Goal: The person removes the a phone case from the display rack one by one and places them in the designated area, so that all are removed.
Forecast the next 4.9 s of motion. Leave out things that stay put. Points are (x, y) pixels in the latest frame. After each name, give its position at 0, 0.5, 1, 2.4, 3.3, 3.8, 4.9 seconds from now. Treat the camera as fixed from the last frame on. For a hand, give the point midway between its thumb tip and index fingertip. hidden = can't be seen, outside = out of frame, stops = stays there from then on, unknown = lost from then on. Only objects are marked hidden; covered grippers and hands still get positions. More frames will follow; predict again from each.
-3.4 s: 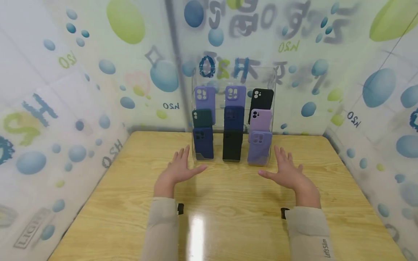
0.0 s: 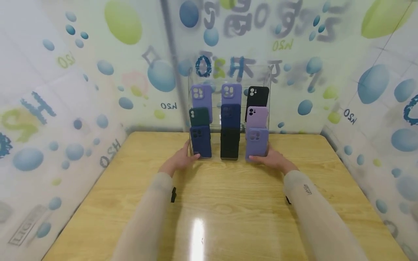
navy blue phone case: (201, 142) (201, 142) (202, 142) (190, 128) (156, 162) (148, 182) (147, 182)
left hand: (191, 147) (194, 130) (195, 132) (174, 113) (146, 144) (146, 161) (147, 165)

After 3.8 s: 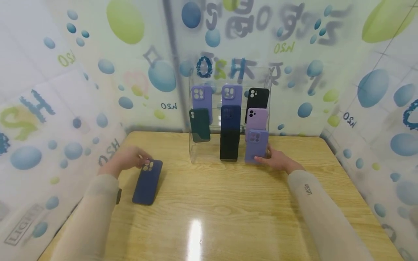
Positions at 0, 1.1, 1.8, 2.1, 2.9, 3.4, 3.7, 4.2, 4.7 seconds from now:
navy blue phone case: (148, 182) (147, 182) (143, 183) (142, 182) (138, 183) stops
left hand: (146, 161) (146, 165) (142, 165) (142, 165) (165, 129) (205, 124) (218, 127) (222, 134) (226, 138)

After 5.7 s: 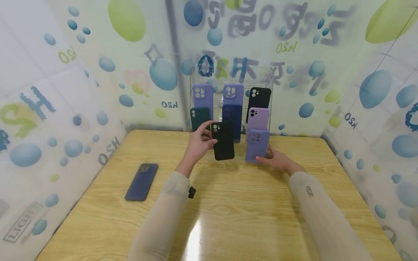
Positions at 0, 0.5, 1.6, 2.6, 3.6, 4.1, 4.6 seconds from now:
black phone case: (223, 141) (217, 148) (183, 163) (161, 181) stops
left hand: (212, 131) (206, 137) (169, 153) (153, 167) (156, 170) stops

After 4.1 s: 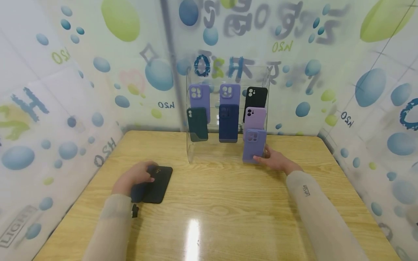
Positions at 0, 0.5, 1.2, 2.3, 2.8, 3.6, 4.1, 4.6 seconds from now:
left hand: (152, 173) (151, 172) (170, 153) (218, 135) (245, 133) (247, 139) stops

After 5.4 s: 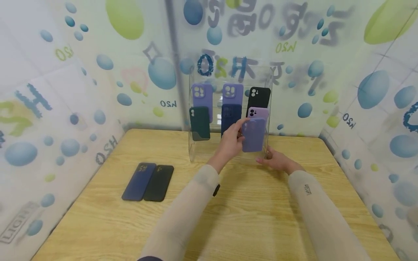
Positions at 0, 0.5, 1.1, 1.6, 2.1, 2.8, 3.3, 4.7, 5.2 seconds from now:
periwinkle purple phone case: (253, 136) (240, 136) (216, 158) (194, 177) (186, 182) (184, 185) (183, 186) (178, 186) (178, 186)
left hand: (243, 128) (228, 129) (204, 149) (185, 165) (176, 171) (174, 173) (175, 180) (186, 158) (191, 137)

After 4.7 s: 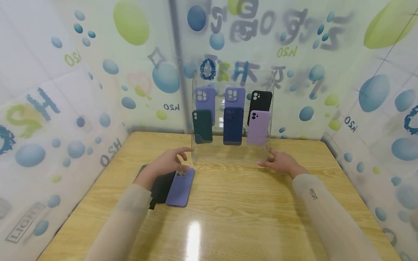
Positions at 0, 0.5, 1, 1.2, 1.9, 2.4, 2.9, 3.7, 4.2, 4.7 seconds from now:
dark green phone case: (202, 126) (202, 126) (202, 126) (202, 126) (203, 129) (205, 129) (199, 117) (190, 136) (193, 152) (196, 165)
left hand: (189, 160) (193, 139) (193, 119) (194, 119) (194, 121) (195, 120) (186, 109) (176, 128) (179, 142) (184, 153)

